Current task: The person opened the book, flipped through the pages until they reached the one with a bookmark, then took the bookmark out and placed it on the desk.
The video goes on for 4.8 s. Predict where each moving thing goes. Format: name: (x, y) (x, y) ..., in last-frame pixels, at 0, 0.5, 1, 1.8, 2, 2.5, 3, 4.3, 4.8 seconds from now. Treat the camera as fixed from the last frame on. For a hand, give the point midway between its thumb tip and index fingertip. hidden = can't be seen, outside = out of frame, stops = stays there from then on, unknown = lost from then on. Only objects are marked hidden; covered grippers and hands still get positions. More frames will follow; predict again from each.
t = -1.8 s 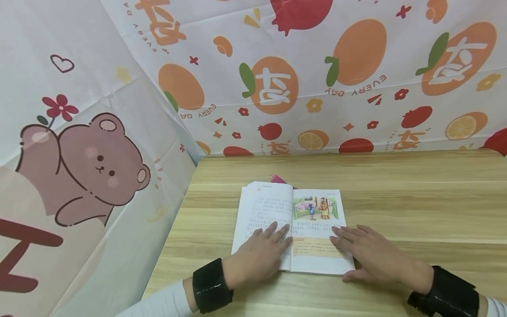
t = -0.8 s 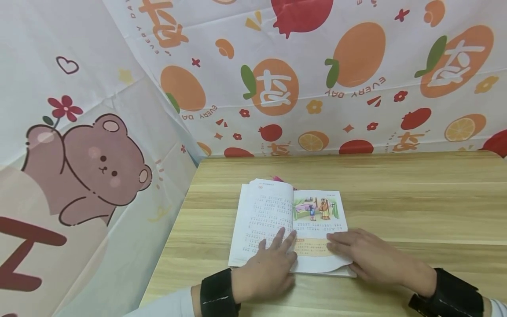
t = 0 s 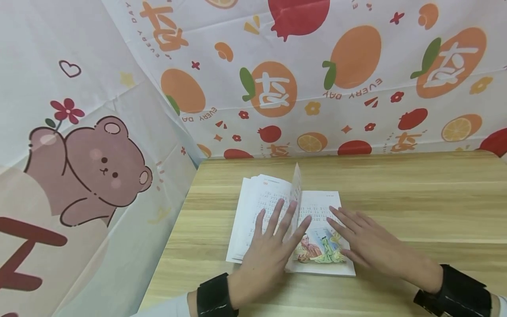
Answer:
left hand: (284, 236) (274, 254) (278, 261) (285, 256) (289, 256) (284, 239) (275, 252) (279, 254) (291, 257)
right hand: (322, 237) (322, 261) (322, 261) (325, 258) (320, 250) (312, 236) (321, 262) (324, 261) (313, 247)

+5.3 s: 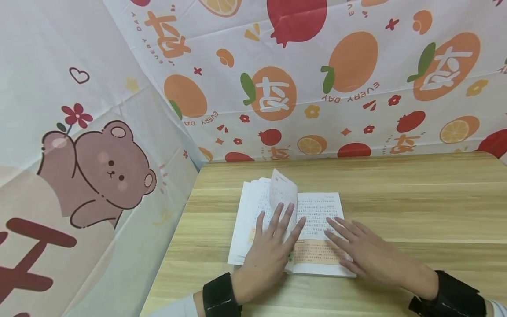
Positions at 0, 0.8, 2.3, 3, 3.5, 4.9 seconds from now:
left hand: (282, 238) (278, 252) (291, 245) (281, 256) (282, 258) (286, 241)
right hand: (319, 248) (322, 262) (311, 237) (320, 259) (320, 262) (308, 246)

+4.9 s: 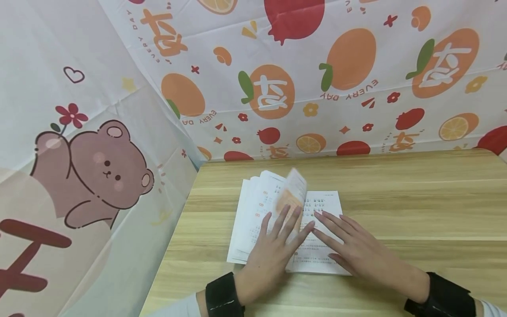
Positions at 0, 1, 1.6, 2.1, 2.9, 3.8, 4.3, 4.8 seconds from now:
right hand: (306, 245) (321, 263) (323, 264) (319, 264) (315, 262) stops

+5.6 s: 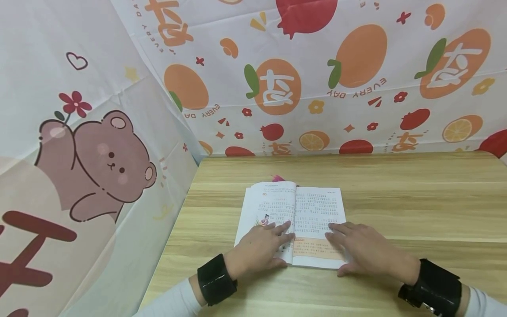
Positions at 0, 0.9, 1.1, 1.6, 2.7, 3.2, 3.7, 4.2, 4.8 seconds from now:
brown bookmark with pink tassel: (278, 179) (278, 179) (278, 179) (278, 179) (278, 179) (278, 179) (278, 179) (302, 216) (302, 216)
left hand: (278, 251) (287, 249) (281, 228) (279, 243) (275, 232) (276, 229) (276, 229) (277, 234) (277, 236)
right hand: (318, 255) (310, 234) (307, 228) (318, 256) (317, 220) (318, 219) (304, 215) (296, 213) (293, 212)

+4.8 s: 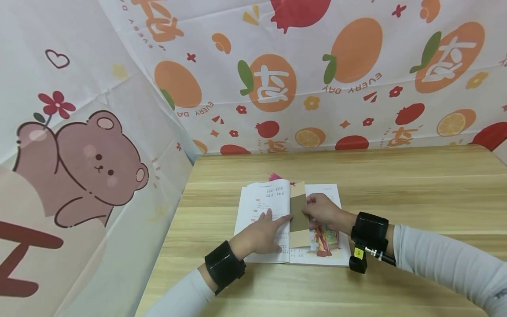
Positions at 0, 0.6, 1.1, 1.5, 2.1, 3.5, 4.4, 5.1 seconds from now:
children's book with yellow cover: (289, 222) (289, 222) (289, 222) (289, 222) (289, 222) (291, 223) (314, 220) (317, 223)
brown bookmark with pink tassel: (299, 214) (323, 196) (360, 170) (367, 199) (372, 216) (371, 212) stops
left hand: (274, 235) (273, 234) (273, 235) (273, 235) (274, 235) (259, 256) (297, 237) unknown
right hand: (290, 210) (314, 188) (353, 162) (361, 190) (365, 210) (322, 237) (327, 237) (326, 230)

